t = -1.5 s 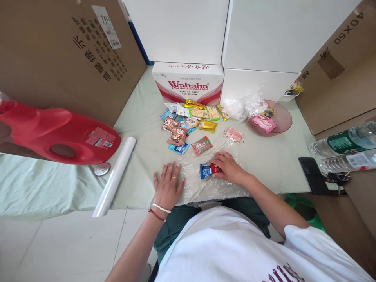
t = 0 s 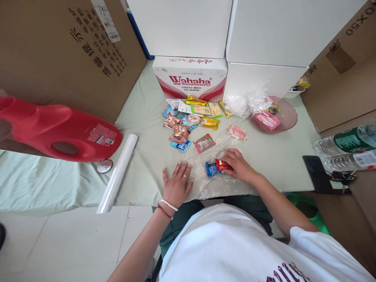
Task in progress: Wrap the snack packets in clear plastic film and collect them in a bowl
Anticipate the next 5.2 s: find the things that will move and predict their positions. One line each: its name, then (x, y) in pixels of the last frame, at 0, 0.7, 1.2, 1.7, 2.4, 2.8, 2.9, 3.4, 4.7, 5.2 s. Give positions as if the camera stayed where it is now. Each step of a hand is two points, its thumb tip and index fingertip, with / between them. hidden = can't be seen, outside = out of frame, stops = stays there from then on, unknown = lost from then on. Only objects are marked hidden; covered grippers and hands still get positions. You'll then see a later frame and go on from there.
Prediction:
red snack packet: (223, 165) (209, 169) (212, 169) (210, 170) (209, 169) (209, 170) (211, 168) (215, 168) (219, 165) (216, 166)
blue snack packet: (211, 168) hidden hidden hidden hidden hidden hidden (212, 162) (226, 160) (226, 161)
clear plastic film sheet: (214, 177) (213, 176) (218, 173) (217, 168) (215, 165) (212, 164) (212, 163) (215, 168) (218, 163) (210, 163)
left hand: (192, 179)/(193, 166) (184, 179)/(192, 169) (201, 190)/(210, 185) (208, 166)/(194, 149) (189, 175)/(197, 170) (192, 166)/(192, 162) (193, 170)/(192, 162) (195, 186)/(191, 161) (194, 172)/(194, 174) (187, 184)/(191, 179)
right hand: (222, 171)/(219, 161) (213, 175)/(208, 165) (216, 172)/(208, 165) (216, 172)/(208, 166) (218, 170)/(206, 163) (218, 169)/(206, 165) (220, 168)/(208, 163) (222, 171)/(212, 162) (241, 163)/(236, 165) (221, 164)/(216, 162)

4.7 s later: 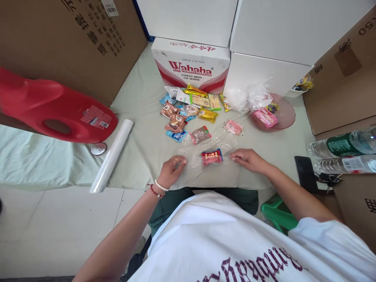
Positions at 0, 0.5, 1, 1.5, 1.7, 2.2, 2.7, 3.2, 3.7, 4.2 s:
red snack packet: (211, 157) (208, 159) (212, 156) (208, 157) (204, 156) (206, 156) (210, 152) (211, 155) (200, 152) (211, 150)
blue snack packet: (219, 154) (219, 154) (219, 155) (208, 162) (210, 159) (214, 151) (218, 156) (222, 160) hidden hidden
clear plastic film sheet: (210, 155) (203, 155) (214, 150) (215, 152) (205, 154) (212, 155) (217, 158) (219, 161) (200, 153) (211, 150)
left hand: (186, 162)/(186, 164) (178, 173)/(182, 169) (204, 166)/(211, 155) (198, 161)/(203, 152) (188, 152)/(186, 145) (200, 152)/(200, 153) (217, 166)/(222, 152) (214, 167)/(220, 158) (196, 178)/(204, 169) (176, 174)/(179, 172)
right hand: (233, 158)/(228, 159) (214, 156)/(209, 155) (211, 140)/(212, 127) (208, 155)/(206, 157) (209, 161)/(203, 162) (207, 163)/(199, 163) (219, 160)/(216, 161) (226, 163)/(226, 165) (200, 154)/(200, 151) (212, 151)/(211, 148)

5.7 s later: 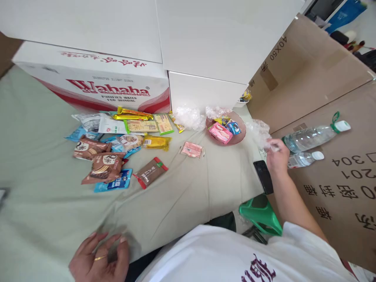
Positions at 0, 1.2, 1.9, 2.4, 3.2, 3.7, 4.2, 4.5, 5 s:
clear plastic film sheet: (260, 135) (135, 256) (155, 236) (151, 226) (151, 235) (165, 229) (154, 224) (155, 224) (155, 221)
left hand: (124, 239)/(123, 240) (146, 211)/(154, 211) (140, 200)/(142, 202) (142, 209)/(143, 203) (100, 255)/(94, 255) unknown
right hand: (264, 144)/(268, 144) (163, 214)/(162, 211) (189, 188)/(190, 181) (180, 183)/(184, 181) (183, 186)/(184, 185) (183, 189)/(183, 189) (182, 193)/(183, 193) (183, 191)/(184, 191) (183, 191)/(184, 185)

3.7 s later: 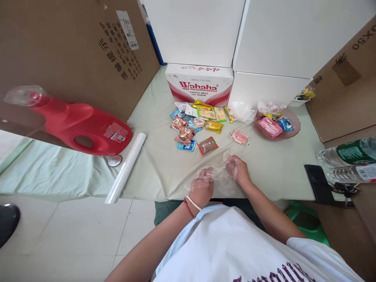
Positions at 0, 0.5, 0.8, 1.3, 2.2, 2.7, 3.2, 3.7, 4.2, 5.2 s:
clear plastic film sheet: (217, 177) (212, 171) (213, 171) (212, 169) (211, 174) (218, 173) (222, 177) stops
pale pink snack packet: (239, 137) (239, 137) (239, 137) (239, 137) (239, 137) (239, 137) (239, 137) (237, 138) (208, 130) (208, 130)
green-edged cracker packets: (213, 114) (213, 114) (213, 114) (213, 114) (213, 114) (213, 114) (213, 114) (213, 114) (213, 114) (205, 114)
right hand: (228, 163)/(227, 163) (226, 166)/(226, 167) (228, 165)/(227, 166) (228, 165)/(228, 162) (229, 182)/(222, 177) (211, 185)/(206, 184) (194, 189)/(189, 185) (237, 143)/(239, 135) (226, 116)/(224, 111) (208, 118)/(206, 112)

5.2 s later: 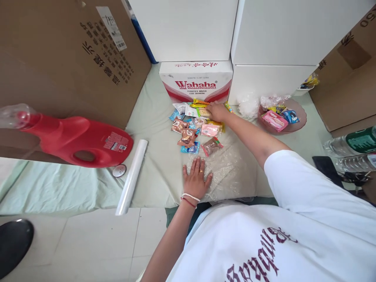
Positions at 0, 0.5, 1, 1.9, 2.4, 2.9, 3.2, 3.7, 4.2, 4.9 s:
green-edged cracker packets: (206, 113) (216, 110) (226, 107) (244, 118) (235, 115) (254, 137) (224, 166) (237, 165) (216, 174) (221, 176)
small yellow snack packet: hidden hidden hidden (230, 108) (235, 111) (239, 114) stops

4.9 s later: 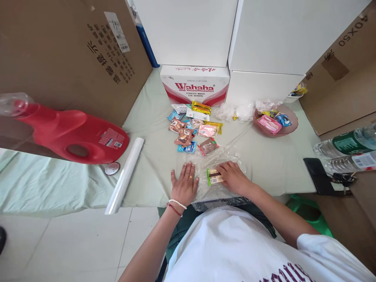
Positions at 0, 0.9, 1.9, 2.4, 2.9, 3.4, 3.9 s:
clear plastic film sheet: (220, 180) (215, 178) (213, 167) (217, 174) (210, 173) (221, 173) (224, 173)
left hand: (197, 178)/(195, 164) (193, 201)/(201, 190) (208, 181)/(214, 172) (206, 186)/(213, 178) (189, 167)/(184, 168) (218, 179)/(218, 174) (215, 186)/(219, 172)
right hand: (220, 181)/(214, 170) (240, 189)/(235, 191) (211, 156)/(208, 157) (216, 181)/(208, 177) (214, 187)/(206, 185) (217, 193)/(212, 192) (234, 174)/(236, 168)

